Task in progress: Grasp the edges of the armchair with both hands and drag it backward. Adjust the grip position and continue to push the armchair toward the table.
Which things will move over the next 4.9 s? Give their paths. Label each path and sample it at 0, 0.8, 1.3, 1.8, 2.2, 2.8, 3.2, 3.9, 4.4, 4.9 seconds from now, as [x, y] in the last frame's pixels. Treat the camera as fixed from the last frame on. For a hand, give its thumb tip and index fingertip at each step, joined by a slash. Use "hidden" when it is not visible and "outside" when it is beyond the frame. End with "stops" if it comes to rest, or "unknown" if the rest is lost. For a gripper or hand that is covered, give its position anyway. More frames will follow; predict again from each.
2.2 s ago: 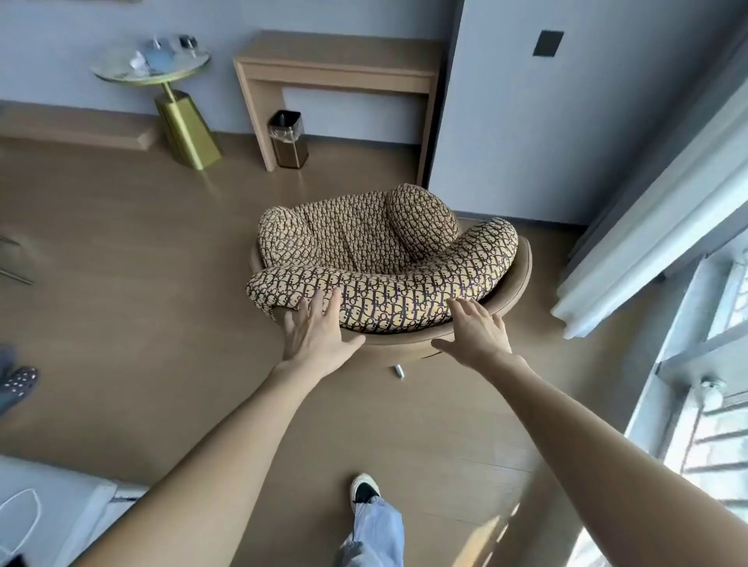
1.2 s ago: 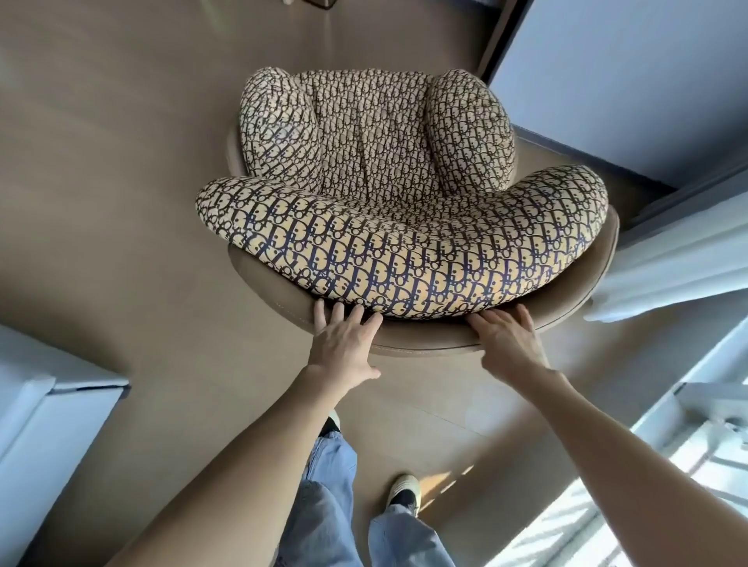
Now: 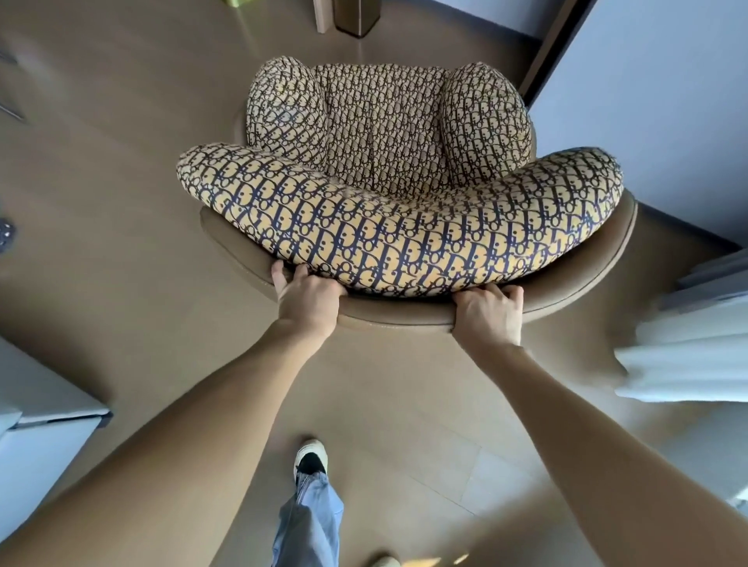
patterned beige armchair: [403, 201] [399, 88] [396, 49] [395, 43] [399, 46] outside outside outside [353, 6] outside
left hand: [323, 299]/[343, 289] [320, 144]/[342, 139] [322, 94]/[342, 88] [333, 87]/[343, 88] [350, 94]/[352, 96] [327, 75]/[354, 45] outside outside [235, 0]/[261, 2] outside/[292, 3]
right hand: [474, 309]/[463, 315] [451, 155]/[444, 162] [443, 106]/[436, 109] [449, 107]/[441, 107] [457, 111]/[452, 111] [375, 26]/[362, 23] outside [240, 21]/[258, 25] [269, 49]/[278, 52] [265, 32]/[279, 32]

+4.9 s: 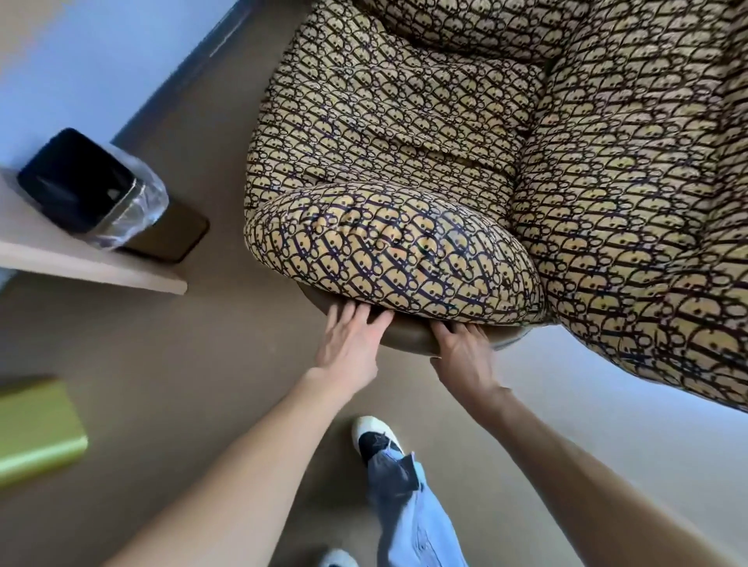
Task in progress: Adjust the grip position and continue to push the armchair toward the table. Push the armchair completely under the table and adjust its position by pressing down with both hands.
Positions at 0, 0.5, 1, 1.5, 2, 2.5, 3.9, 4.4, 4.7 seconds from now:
patterned beige armchair: [508, 164] [465, 197] [417, 225] [397, 242] [432, 227] [637, 240] outside outside outside
left hand: [369, 353]/[388, 304] [314, 282]/[334, 274] [277, 286]/[301, 273] [246, 304]/[278, 285] [211, 331]/[241, 282] [725, 557]/[693, 418] outside outside outside
right hand: [438, 367]/[438, 339] [393, 315]/[385, 310] [343, 329]/[339, 315] [315, 347]/[311, 334] [284, 396]/[303, 343] outside outside outside outside

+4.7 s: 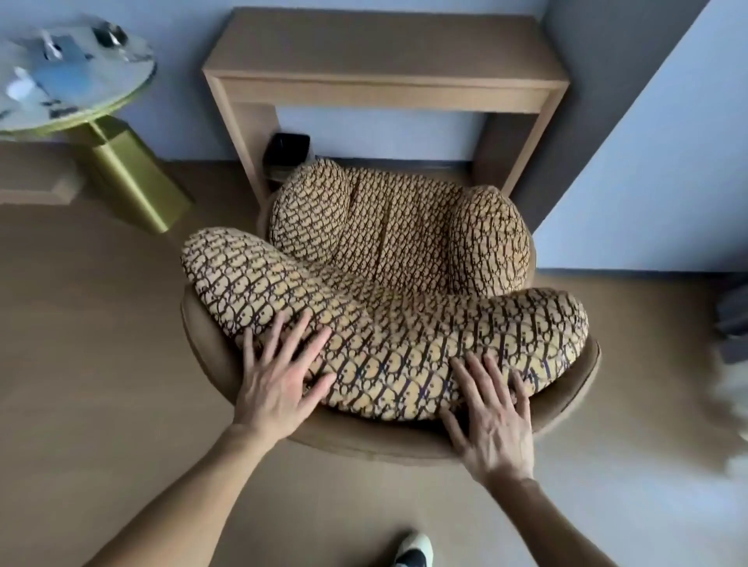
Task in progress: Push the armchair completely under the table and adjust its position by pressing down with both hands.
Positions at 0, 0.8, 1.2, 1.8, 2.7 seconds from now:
patterned beige armchair: [392, 306] [401, 295] [417, 253] [435, 199] [445, 199]
left hand: [330, 374]/[325, 330] [381, 364]/[368, 320] [384, 306]/[382, 269] [403, 228]/[399, 200] [436, 287]/[407, 242]
right hand: [445, 407]/[461, 360] [466, 363]/[479, 321] [470, 303]/[482, 271] [474, 223]/[485, 199] [488, 277]/[511, 241]

